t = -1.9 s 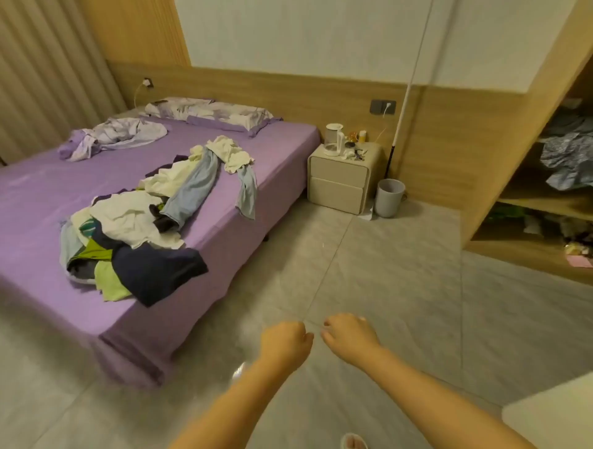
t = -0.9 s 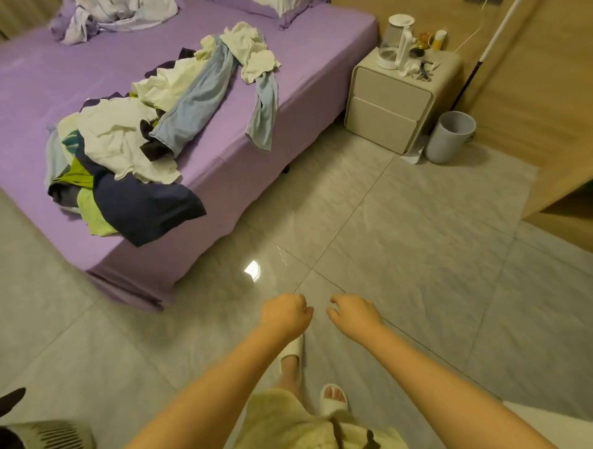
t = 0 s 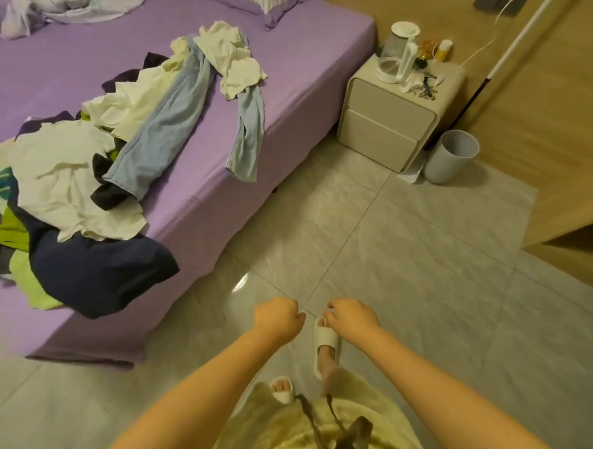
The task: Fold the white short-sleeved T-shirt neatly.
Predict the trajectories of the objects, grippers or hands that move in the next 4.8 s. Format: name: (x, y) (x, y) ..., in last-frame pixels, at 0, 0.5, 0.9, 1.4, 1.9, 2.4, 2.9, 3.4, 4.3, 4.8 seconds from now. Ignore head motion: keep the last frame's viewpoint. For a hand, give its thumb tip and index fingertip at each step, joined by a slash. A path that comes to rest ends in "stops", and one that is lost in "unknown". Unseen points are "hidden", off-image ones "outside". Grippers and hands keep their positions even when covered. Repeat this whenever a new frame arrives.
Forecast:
left hand: (302, 307)/(291, 310) (320, 240)/(308, 247) (306, 185)/(297, 195) (300, 143)/(290, 153) (314, 102)/(310, 108) (296, 81)/(291, 90) (270, 66)/(267, 76) (267, 45)/(267, 48) (224, 21)/(227, 30) (197, 32)/(181, 34)
right hand: (326, 307)/(330, 306) (339, 236)/(344, 243) (326, 181)/(331, 190) (318, 133)/(323, 144) (329, 96)/(333, 105) (310, 74)/(313, 82) (285, 55)/(290, 63) (274, 33)/(280, 38) (238, 17)/(241, 25) (218, 29)/(216, 23)

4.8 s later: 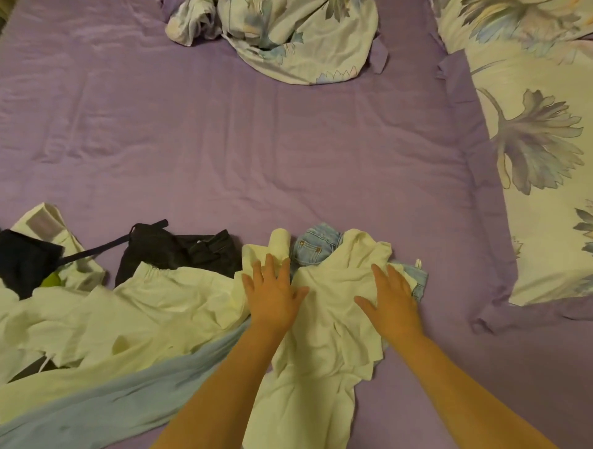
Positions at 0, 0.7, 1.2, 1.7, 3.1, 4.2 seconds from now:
white short-sleeved T-shirt: (324, 333) (327, 323) (332, 358) outside (311, 402) (311, 402)
light blue jeans: (190, 375) (190, 375) (190, 375) (190, 375) (290, 322) (191, 371)
cream trousers: (139, 324) (139, 324) (139, 324) (139, 324) (145, 323) (68, 354)
left hand: (305, 282)/(283, 253) (305, 268)/(293, 266) (358, 308)/(350, 273) outside (260, 319)/(238, 284) (143, 371)/(130, 345)
right hand: (355, 294)/(376, 263) (347, 272)/(355, 259) (379, 296)/(376, 291) (546, 405)/(543, 395) (317, 336)/(323, 310) (225, 332)/(223, 316)

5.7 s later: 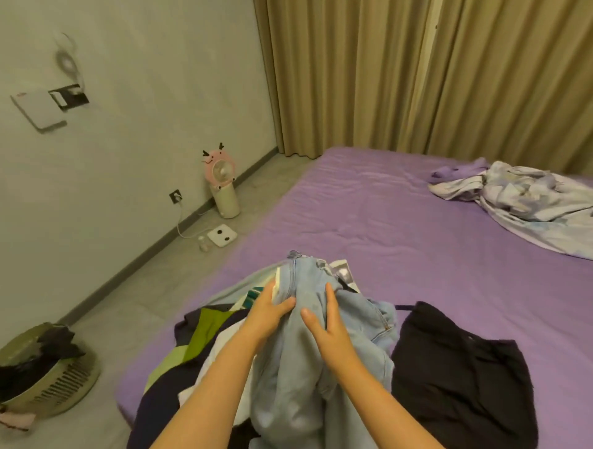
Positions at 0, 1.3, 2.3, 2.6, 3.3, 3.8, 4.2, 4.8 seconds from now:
light blue jeans: (310, 366) (288, 314) stops
black pants: (463, 389) (464, 373) (405, 372) (353, 354) stops
left hand: (299, 295)/(293, 271) (484, 358)/(491, 340) (403, 339)/(404, 342) (359, 326)/(360, 329) (421, 378)/(417, 370) outside outside outside
right hand: (300, 304)/(326, 276) (485, 373)/(516, 363) (394, 355)/(404, 351) (339, 338)/(356, 338) (388, 410)/(392, 394) outside outside outside

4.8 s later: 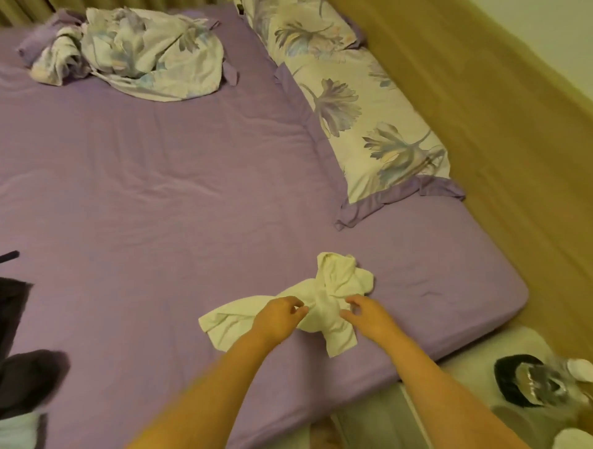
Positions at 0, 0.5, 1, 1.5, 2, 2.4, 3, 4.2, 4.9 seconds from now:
white short-sleeved T-shirt: (306, 304) (311, 307) (277, 246) (150, 238) outside outside outside outside outside
left hand: (307, 304)/(303, 304) (328, 292)/(324, 290) (279, 175)/(280, 175) (28, 63)/(49, 78) outside outside unknown
right hand: (339, 312)/(345, 299) (348, 282)/(346, 277) (289, 154)/(283, 150) (75, 66)/(60, 52) outside unknown

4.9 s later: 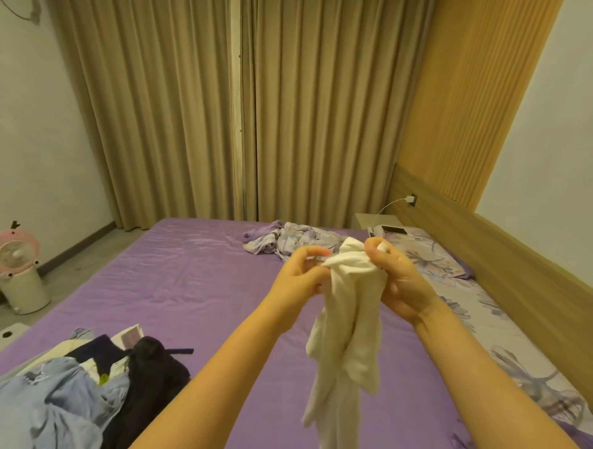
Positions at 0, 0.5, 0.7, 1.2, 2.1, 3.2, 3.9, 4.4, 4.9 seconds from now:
white short-sleeved T-shirt: (347, 338) (333, 358) (332, 361) (326, 345) (318, 420) (333, 430) (322, 397) (314, 408) (312, 420)
left hand: (329, 273)/(331, 255) (343, 284)/(344, 268) (324, 263)/(325, 265) (277, 249)/(275, 256) (262, 284)/(262, 291) (287, 358)/(285, 365) (285, 324)/(286, 326) (319, 384)/(316, 368) (297, 369)/(296, 360)
right hand: (367, 242)/(366, 252) (366, 241)/(353, 257) (361, 252)/(350, 254) (415, 275)/(413, 288) (415, 328)/(421, 334) (377, 361)/(380, 367) (363, 337)/(367, 342) (368, 378)/(386, 379) (390, 371)/(394, 370)

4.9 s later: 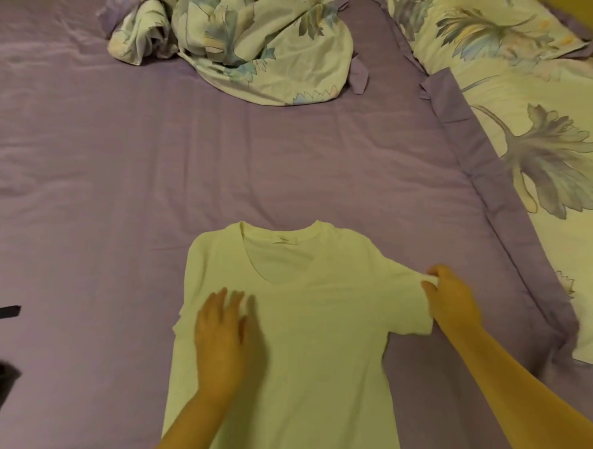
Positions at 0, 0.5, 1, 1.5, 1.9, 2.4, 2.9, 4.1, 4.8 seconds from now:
white short-sleeved T-shirt: (287, 343) (293, 335) (280, 338) (289, 351) (280, 390) (273, 418) (285, 430) outside (289, 443)
left hand: (240, 318)/(238, 296) (206, 252)/(196, 240) (179, 255)/(163, 261) (172, 298)/(153, 297) (158, 368)/(148, 362) outside outside outside (368, 348)/(365, 326)
right hand: (426, 283)/(431, 275) (226, 301)/(235, 277) (225, 299)/(239, 274) (190, 330)/(210, 293) (299, 429)/(313, 397) outside outside outside (410, 340)/(414, 341)

